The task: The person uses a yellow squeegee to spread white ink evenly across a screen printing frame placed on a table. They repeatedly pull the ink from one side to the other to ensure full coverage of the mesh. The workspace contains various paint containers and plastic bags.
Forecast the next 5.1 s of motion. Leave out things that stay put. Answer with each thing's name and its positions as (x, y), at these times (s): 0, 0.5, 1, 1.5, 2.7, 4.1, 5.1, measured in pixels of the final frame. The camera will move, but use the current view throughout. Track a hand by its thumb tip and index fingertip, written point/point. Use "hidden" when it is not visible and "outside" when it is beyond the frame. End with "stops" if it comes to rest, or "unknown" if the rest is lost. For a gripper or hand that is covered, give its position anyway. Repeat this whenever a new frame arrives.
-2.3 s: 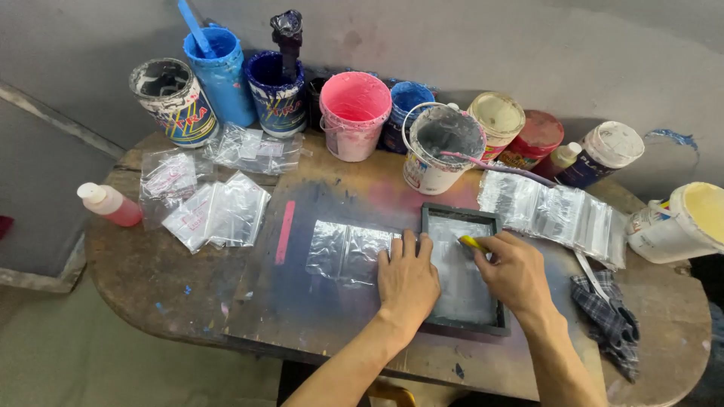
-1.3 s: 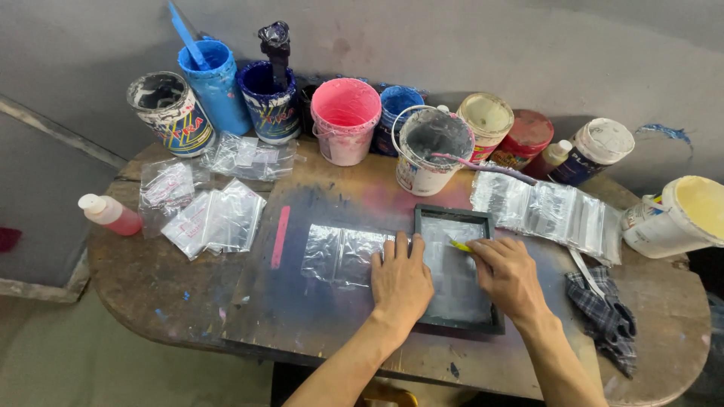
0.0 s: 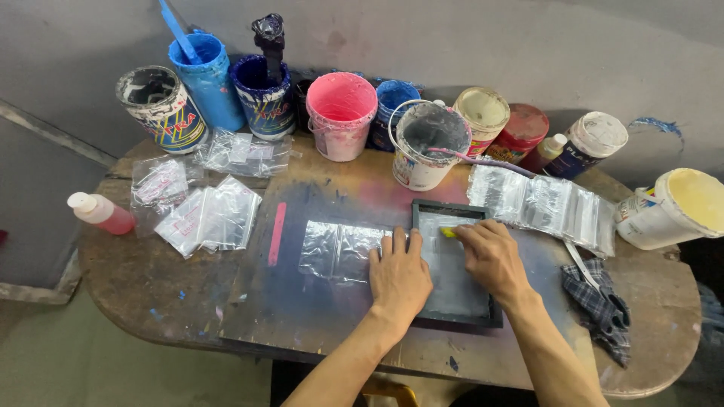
yellow squeegee: (448, 232) (447, 296) (456, 227) (453, 272) (445, 253) (450, 279) (450, 297)
right hand: (463, 230)/(454, 232) (467, 297)/(449, 302) (474, 230)/(467, 223) (474, 277)/(458, 272) (460, 251)/(449, 254) (468, 277)/(457, 281) (473, 300)/(457, 296)

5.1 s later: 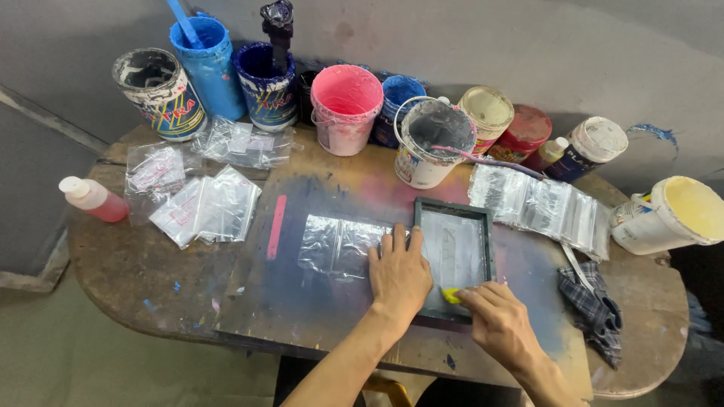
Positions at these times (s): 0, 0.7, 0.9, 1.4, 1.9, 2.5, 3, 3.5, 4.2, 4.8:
yellow squeegee: (450, 295) (451, 229) (444, 248) (466, 268) (464, 253) (470, 257) (450, 249) (466, 289) (511, 281) (511, 281)
left hand: (419, 258)/(415, 228) (421, 258)/(418, 230) (421, 257)/(419, 230) (420, 257)/(418, 231) (421, 257)/(418, 231) (420, 257)/(418, 231) (422, 258)/(419, 230) (419, 259)/(416, 228) (418, 256)/(416, 229) (421, 264)/(411, 248)
right hand: (473, 299)/(457, 295) (465, 227)/(458, 223) (460, 246)/(450, 246) (486, 271)/(478, 269) (481, 254)/(473, 252) (485, 259)/(481, 253) (466, 250)/(457, 249) (481, 296)/(480, 284) (503, 277)/(512, 276) (493, 301)/(499, 287)

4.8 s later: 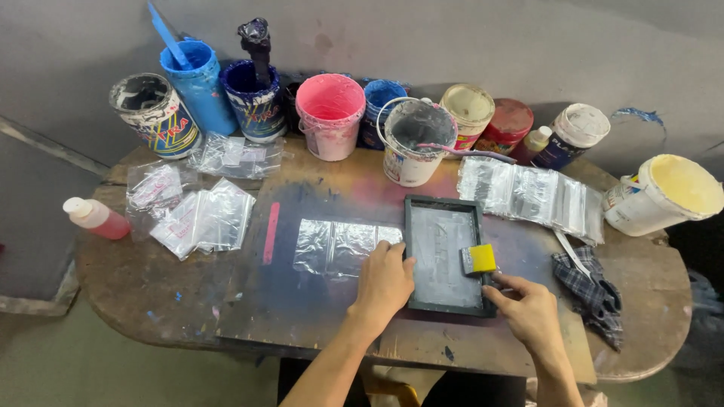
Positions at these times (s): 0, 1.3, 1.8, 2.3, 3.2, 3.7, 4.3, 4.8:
black screen printing frame: (447, 256) (453, 252) (455, 253) (458, 250) (425, 260) (376, 263) (398, 255) (402, 252)
left hand: (411, 260)/(402, 244) (416, 260)/(407, 239) (415, 260)/(408, 238) (417, 259)/(410, 238) (387, 260)/(382, 252) (339, 263)/(331, 252) (363, 256)/(356, 249) (370, 252)/(363, 246)
right hand: (485, 291)/(491, 277) (489, 295)/(501, 278) (491, 295)/(504, 280) (494, 294)/(510, 278) (466, 302)/(476, 286) (413, 303)/(422, 284) (436, 293)/(442, 276) (441, 287)/(447, 273)

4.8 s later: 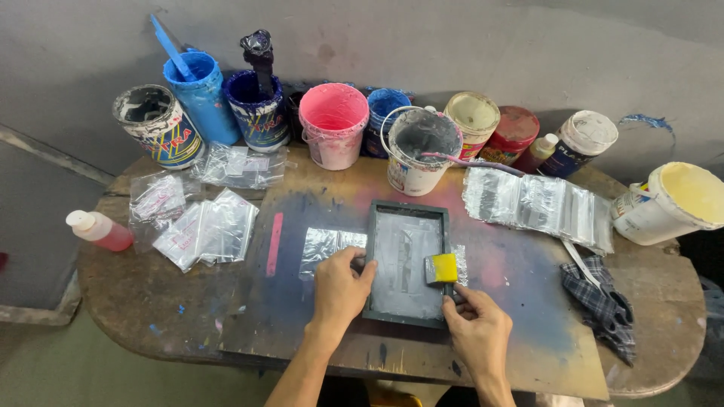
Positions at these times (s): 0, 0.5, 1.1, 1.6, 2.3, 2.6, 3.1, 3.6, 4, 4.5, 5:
left hand: (374, 264)/(367, 257) (375, 263)/(367, 258) (375, 262)/(367, 261) (376, 264)/(367, 257) (362, 263)/(362, 231) (361, 262)/(365, 238) (367, 264)/(365, 235) (364, 266)/(373, 237) stops
right hand: (447, 299)/(453, 285) (446, 298)/(452, 282) (446, 298)/(451, 283) (445, 299)/(451, 283) (475, 296)/(479, 242) (473, 296)/(477, 244) (458, 295)/(473, 247) (457, 295)/(472, 247) (450, 295)/(473, 248) stops

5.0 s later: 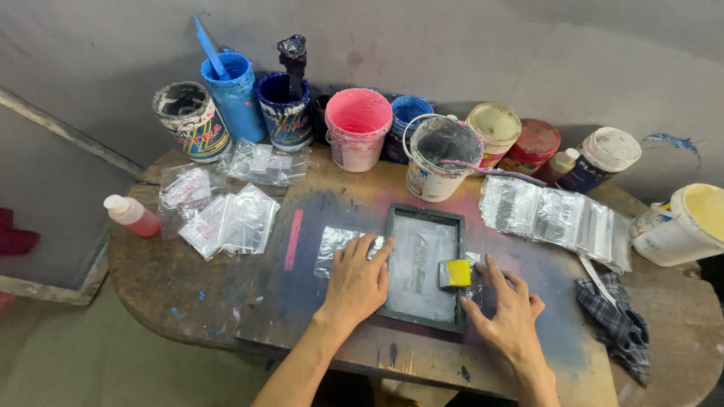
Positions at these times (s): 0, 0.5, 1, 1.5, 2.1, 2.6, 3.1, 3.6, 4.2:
yellow squeegee: (455, 274) (455, 274) (444, 258) (429, 240) (420, 257) (425, 241) (416, 282) (429, 242) (422, 282)
right hand: (463, 300)/(488, 256) (475, 282)/(478, 265) (446, 258)/(454, 261) (428, 247)/(434, 243) (427, 266)/(423, 260) (434, 247)/(426, 237) (426, 287)/(416, 283) (437, 247)/(430, 244) (425, 289)/(424, 283)

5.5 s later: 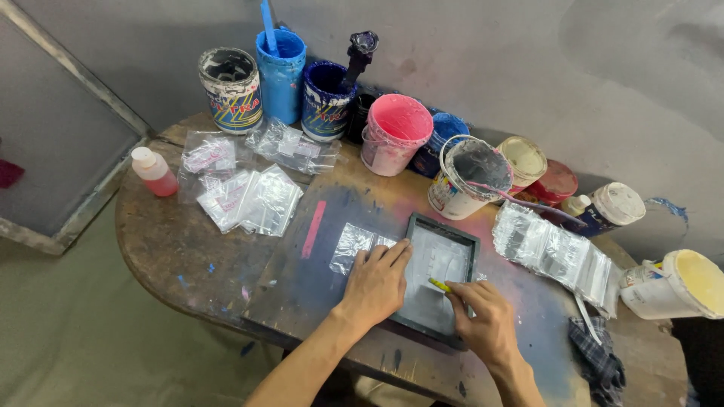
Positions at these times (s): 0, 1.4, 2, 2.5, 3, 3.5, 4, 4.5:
yellow squeegee: (439, 286) (436, 300) (446, 268) (439, 304) (434, 253) (433, 289) (431, 266) (439, 241)
right hand: (449, 293)/(446, 286) (448, 303)/(441, 302) (461, 274)/(453, 267) (450, 310)/(448, 303) (443, 254)/(440, 252) (444, 297)/(442, 291) (438, 272)/(434, 268) (447, 243)/(446, 239)

